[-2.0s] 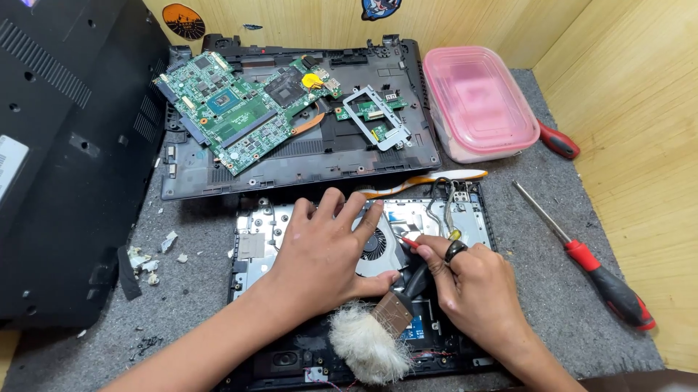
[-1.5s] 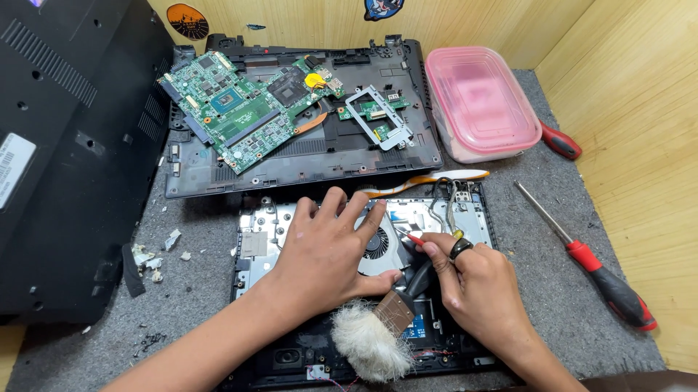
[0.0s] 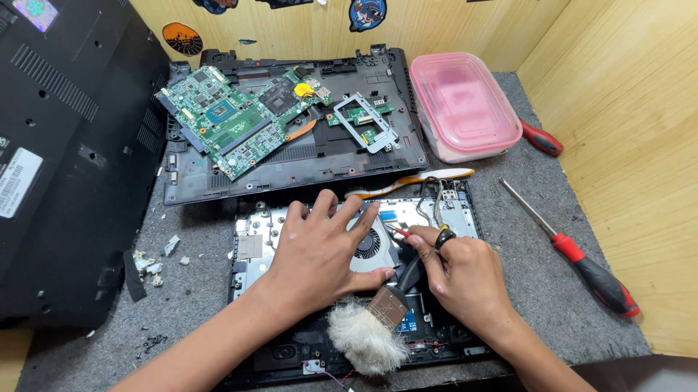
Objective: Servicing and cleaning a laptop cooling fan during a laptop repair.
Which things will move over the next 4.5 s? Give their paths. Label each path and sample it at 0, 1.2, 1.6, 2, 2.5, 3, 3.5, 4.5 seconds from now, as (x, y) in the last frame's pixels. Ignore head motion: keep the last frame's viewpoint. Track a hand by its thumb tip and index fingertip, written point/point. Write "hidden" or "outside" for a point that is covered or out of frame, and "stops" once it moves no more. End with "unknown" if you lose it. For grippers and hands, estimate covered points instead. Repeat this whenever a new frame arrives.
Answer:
silver and black laptop cooling fan: (366, 243) (367, 241) (365, 241) (368, 239) (367, 241) (367, 241) (365, 238) (358, 215)
small red precision screwdriver: (406, 233) (401, 227) (402, 229) (402, 227) (400, 226) (402, 228) (488, 317) (416, 195)
left hand: (393, 276)/(373, 206) (392, 274)/(374, 205) (390, 276)/(368, 204) (391, 271)/(372, 200) (388, 274)/(376, 198) (390, 275)/(372, 204) (383, 267)/(368, 206) (379, 251)/(364, 177)
right hand: (415, 241)/(409, 231) (410, 233)/(404, 222) (412, 235)/(403, 230) (412, 233)/(405, 226) (410, 232)/(406, 221) (413, 232)/(406, 220) (502, 327)/(478, 307) (424, 191)/(412, 188)

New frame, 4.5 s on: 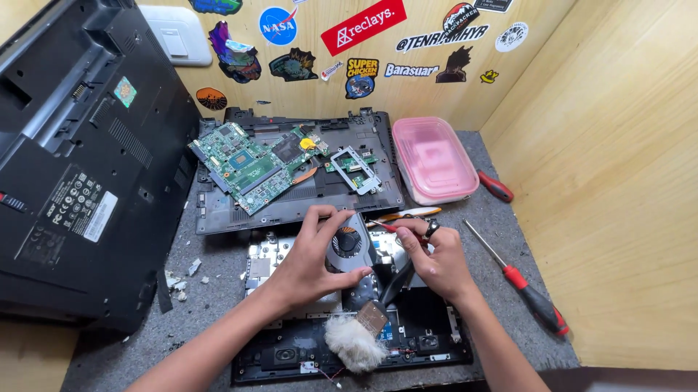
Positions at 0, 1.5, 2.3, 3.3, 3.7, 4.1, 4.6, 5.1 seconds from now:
silver and black laptop cooling fan: (348, 243) (333, 236) (320, 231) (333, 243) stops
small red precision screwdriver: (393, 229) (382, 231) (373, 240) (457, 220) (437, 252) (446, 258) (451, 265) (463, 274)
left hand: (364, 272)/(354, 214) (348, 240)/(345, 227) (342, 232)/(340, 224) (353, 246)/(349, 242) stops
right hand: (399, 226)/(390, 223) (390, 239)/(379, 235) (382, 245)/(374, 239) (454, 234)/(461, 213) (452, 264)/(443, 256) (470, 262)/(458, 265) (470, 261)/(455, 270) (516, 306)/(534, 288)

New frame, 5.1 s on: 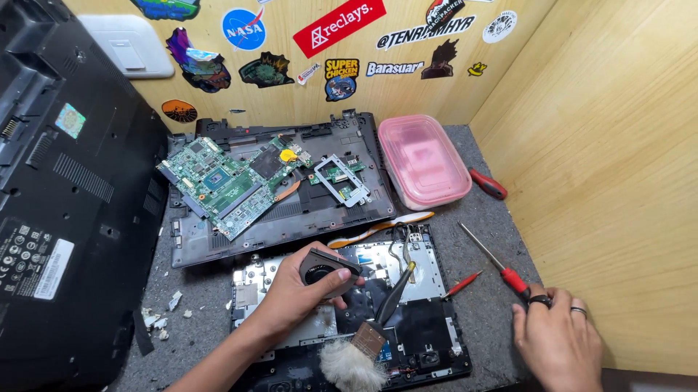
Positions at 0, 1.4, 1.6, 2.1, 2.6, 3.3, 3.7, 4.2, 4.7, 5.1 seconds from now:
silver and black laptop cooling fan: (326, 271) (326, 275) (328, 275) (327, 275) (326, 273) (327, 274) (329, 276) (329, 280) (332, 283) (334, 285)
large red and black screwdriver: (515, 282) (547, 288) (540, 286) (509, 284) (432, 311) (381, 321) (387, 327) (373, 334) (361, 334) (351, 337)
left hand: (349, 272)/(343, 268) (346, 274)/(342, 269) (348, 275)/(342, 271) (346, 274)/(340, 270) (341, 266)/(337, 270) (338, 269)/(323, 237) (336, 266)/(345, 248) (328, 261)/(353, 259) (335, 268)/(346, 269) (335, 269)/(355, 269)
right hand: (516, 312)/(533, 291) (624, 251)/(593, 291) (604, 242)/(605, 273) (604, 289)/(559, 314) (563, 327)/(534, 339) (505, 343)/(500, 358) (434, 345)/(478, 374) (492, 344)/(486, 362) (486, 348)/(477, 360) (490, 354)/(467, 360)

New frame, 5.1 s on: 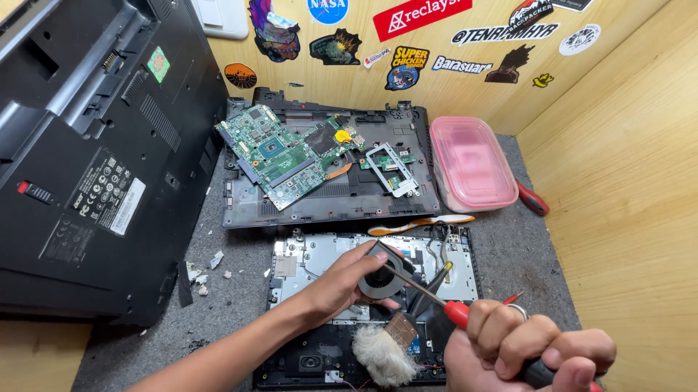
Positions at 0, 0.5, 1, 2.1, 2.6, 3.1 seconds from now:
silver and black laptop cooling fan: (381, 272) (380, 271) (379, 268) (379, 268) (384, 273) (390, 284)
large red and black screwdriver: (469, 320) (475, 319) (491, 318) (474, 323) (509, 355) outside
right hand: (587, 362)/(550, 365) (591, 367)/(554, 363) (610, 346)/(581, 354) (559, 338)/(547, 353) (590, 365)/(577, 379) outside

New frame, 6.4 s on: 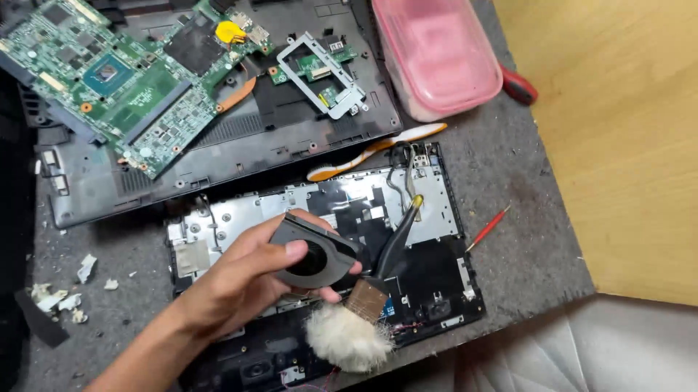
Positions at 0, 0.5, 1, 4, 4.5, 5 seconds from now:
silver and black laptop cooling fan: (311, 255) (296, 273) (299, 280) (297, 284) (302, 299) (327, 284)
left hand: (305, 251)/(328, 240) (295, 259)/(332, 248) (305, 270)/(324, 253) (300, 275)/(331, 250) (306, 291)/(326, 256) (332, 273)/(350, 247)

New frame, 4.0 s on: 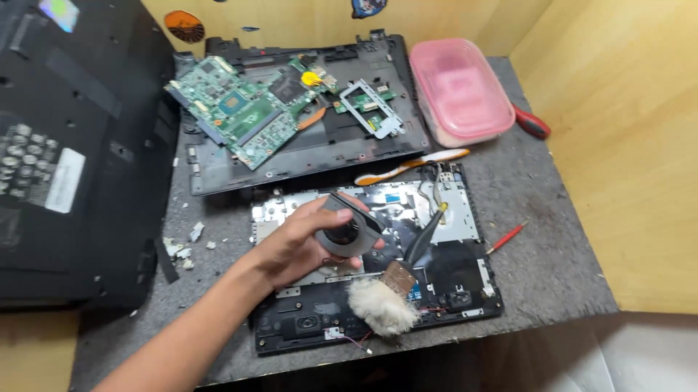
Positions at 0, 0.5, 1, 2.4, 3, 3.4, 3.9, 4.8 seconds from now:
silver and black laptop cooling fan: (346, 228) (347, 247) (366, 235) (371, 227) (374, 231) (371, 225) (368, 222) (349, 221)
large red and black screwdriver: hidden hidden outside hidden (485, 155) (462, 164) (476, 168) (474, 182)
left hand: (349, 214)/(370, 210) (351, 235)/(366, 218) (371, 221)/(384, 213) (379, 211)/(393, 210) (383, 223)/(392, 218) (374, 211)/(390, 213) (374, 217)/(388, 213) (368, 233)/(367, 215)

